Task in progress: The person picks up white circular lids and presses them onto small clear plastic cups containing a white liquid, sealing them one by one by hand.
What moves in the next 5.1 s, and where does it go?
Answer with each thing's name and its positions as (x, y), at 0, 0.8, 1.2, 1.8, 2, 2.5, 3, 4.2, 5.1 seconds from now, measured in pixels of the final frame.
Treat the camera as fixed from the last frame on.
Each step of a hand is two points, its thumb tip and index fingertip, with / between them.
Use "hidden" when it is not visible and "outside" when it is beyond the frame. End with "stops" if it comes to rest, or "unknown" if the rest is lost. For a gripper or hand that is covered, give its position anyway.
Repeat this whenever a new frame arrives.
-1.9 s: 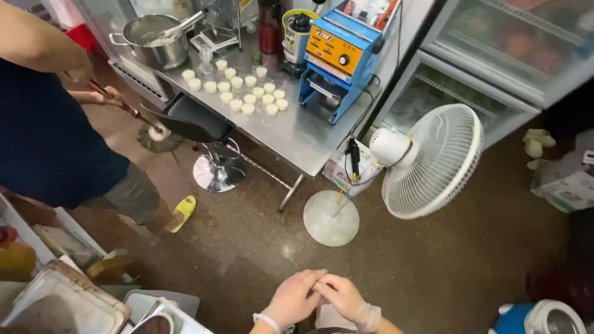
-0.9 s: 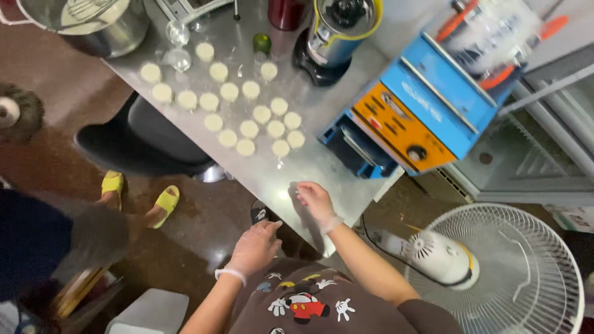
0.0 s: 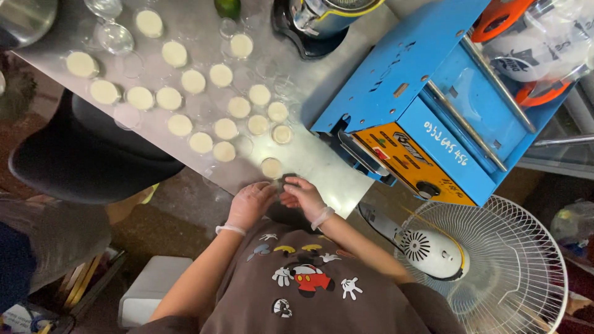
small clear cup of white liquid: (271, 168) (275, 177) (278, 179) (288, 168) (288, 169) (301, 165) (297, 170) (306, 173) (302, 175)
left hand: (275, 199)/(274, 186) (271, 177)/(265, 169) (268, 179)/(267, 173) (278, 165)/(278, 158) (275, 163)/(271, 155) (288, 164)/(287, 158) (286, 169)/(284, 162) (292, 179)/(288, 170) (236, 184)/(218, 172)
right hand: (288, 187)/(285, 181) (284, 175)/(283, 172) (281, 182)/(280, 176) (281, 172)/(289, 163) (288, 165)/(290, 164) (289, 171)/(295, 167) (297, 165)/(295, 168) (306, 179)/(310, 166) (269, 187)/(263, 174)

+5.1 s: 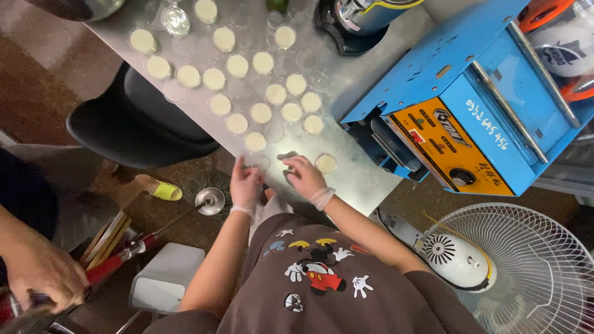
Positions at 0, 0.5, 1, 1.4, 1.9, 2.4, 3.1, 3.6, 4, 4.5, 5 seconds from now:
small clear cup of white liquid: (255, 142) (277, 166) (278, 165) (279, 168) (280, 167) (332, 166) stops
small clear cup of white liquid: (291, 112) (291, 112) (291, 112) (291, 112) (291, 112) (291, 112) (291, 112) (280, 157) (281, 159) (280, 154) (280, 159)
left hand: (258, 169)/(241, 157) (271, 174)/(256, 167) (274, 166)/(269, 162) (275, 168)/(273, 162) (275, 168)/(274, 163) (287, 156)/(286, 154) (279, 142)/(278, 146) (259, 173)/(256, 173) (283, 174)/(278, 148) (286, 179)/(284, 154) (284, 180)/(285, 155)
right hand: (291, 174)/(286, 162) (292, 187)/(290, 181) (283, 166)/(282, 153) (284, 165)/(284, 159) (285, 173)/(284, 158) (340, 168)/(340, 161) (347, 158)/(352, 148) (292, 165)/(291, 153) (292, 157)/(287, 156) (289, 150)/(287, 149) (290, 157)/(289, 153)

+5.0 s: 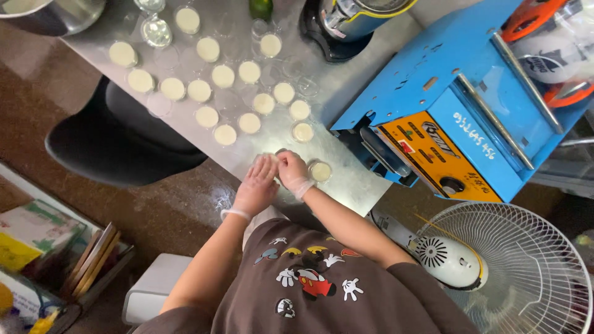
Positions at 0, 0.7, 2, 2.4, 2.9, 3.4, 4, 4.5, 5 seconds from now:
small clear cup of white liquid: (270, 164) (328, 164) (308, 163) stops
small clear cup of white liquid: (303, 132) (303, 132) (303, 132) (303, 132) (292, 120) (275, 143) (258, 167) stops
left hand: (275, 185)/(275, 161) (223, 131)/(205, 129) (257, 133)/(242, 116) (274, 141)/(250, 115) (296, 137)/(276, 101) (280, 156)/(265, 122) (263, 181)/(250, 152) (265, 180)/(252, 152) (253, 162)/(251, 157)
right hand: (280, 162)/(279, 158) (339, 166)/(338, 160) (334, 170)/(339, 163) (340, 170)/(344, 161) (322, 156)/(325, 145) (303, 148)/(307, 134) (270, 143)/(274, 139) (266, 174)/(260, 158) (265, 179)/(257, 165)

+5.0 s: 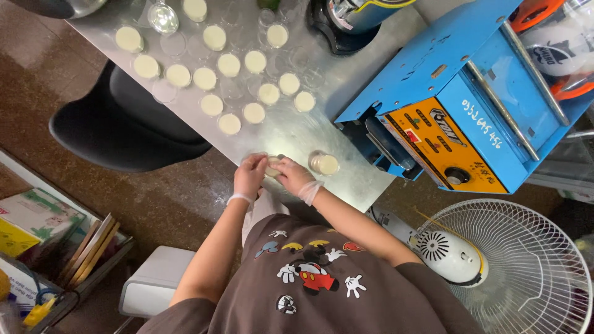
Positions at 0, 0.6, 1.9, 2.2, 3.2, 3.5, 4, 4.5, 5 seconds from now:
small clear cup of white liquid: (272, 167) (271, 165) (275, 163) (269, 158) (262, 156) (263, 152) (257, 148) stops
small clear cup of white liquid: (304, 101) (304, 101) (304, 101) (304, 101) (304, 101) (304, 101) (304, 101) (304, 101) (283, 94)
left hand: (265, 161)/(264, 156) (265, 161)/(265, 157) (275, 158)/(275, 154) (268, 157)/(272, 148) (259, 160)/(266, 149) (259, 157)/(266, 146) (249, 148)/(252, 132) (253, 126)/(253, 114) (278, 97)/(272, 91)
right hand: (277, 178)/(269, 164) (277, 171)/(278, 164) (282, 160)/(284, 162) (278, 156)/(280, 157) (261, 169)/(272, 154) (260, 164)/(271, 147) (293, 87)/(305, 80) (295, 75)/(299, 66) (291, 106)/(286, 101)

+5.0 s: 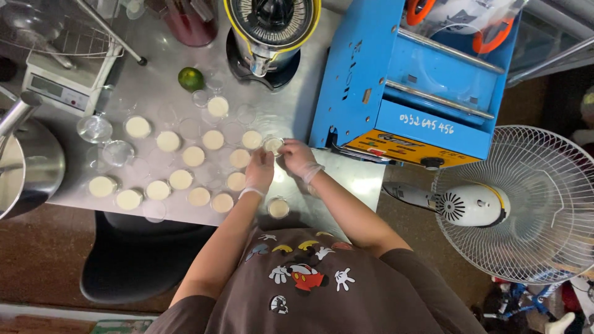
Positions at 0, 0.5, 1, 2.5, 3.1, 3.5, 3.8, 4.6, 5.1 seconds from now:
small clear cup of white liquid: (273, 146) (273, 151) (272, 189) (285, 211) (291, 208) stops
small clear cup of white liquid: (251, 139) (251, 139) (251, 139) (251, 139) (251, 139) (251, 139) (264, 152) (274, 172) (275, 172)
left hand: (271, 154)/(263, 150) (267, 158)/(263, 154) (264, 194)/(261, 188) (279, 218)/(276, 200) (286, 217)/(280, 206) (273, 211)/(269, 202) (265, 191)/(264, 183) (260, 160)/(258, 164) (267, 173)/(265, 168)
right hand: (286, 153)/(279, 151) (285, 156)/(280, 155) (279, 180)/(278, 176) (290, 203)/(289, 202) (266, 135)/(269, 125) (257, 121)/(260, 110) (269, 127)/(267, 116) (280, 166)/(271, 162) (281, 160)/(275, 156)

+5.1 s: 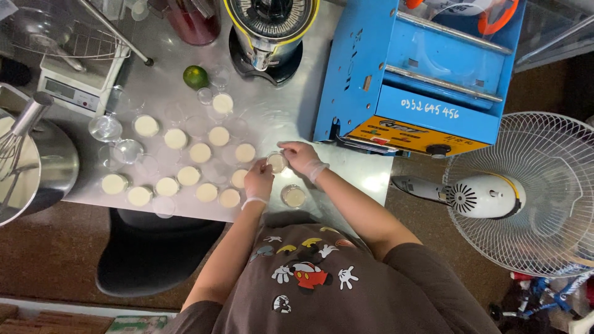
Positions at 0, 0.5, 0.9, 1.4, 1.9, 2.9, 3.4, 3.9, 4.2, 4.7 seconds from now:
small clear cup of white liquid: (276, 163) (278, 164) (278, 162) (296, 190) stops
small clear cup of white liquid: (230, 198) (230, 198) (230, 198) (230, 198) (230, 198) (230, 198) (230, 204) (262, 222) (256, 223) (260, 218)
left hand: (270, 166)/(268, 161) (272, 166)/(271, 156) (271, 164)/(271, 155) (282, 191)/(281, 180) (296, 200)/(290, 192) (224, 222)/(224, 218) (224, 220)/(225, 211) (229, 212)/(235, 205) (241, 219)/(242, 203) (264, 240)/(252, 207)
right hand: (283, 152)/(277, 149) (283, 156)/(284, 157) (285, 167)/(283, 158) (300, 186)/(298, 182) (304, 189)/(303, 182) (243, 204)/(244, 202) (238, 204)/(242, 205) (267, 218)/(272, 216) (266, 217)/(270, 215) (264, 211)/(264, 212)

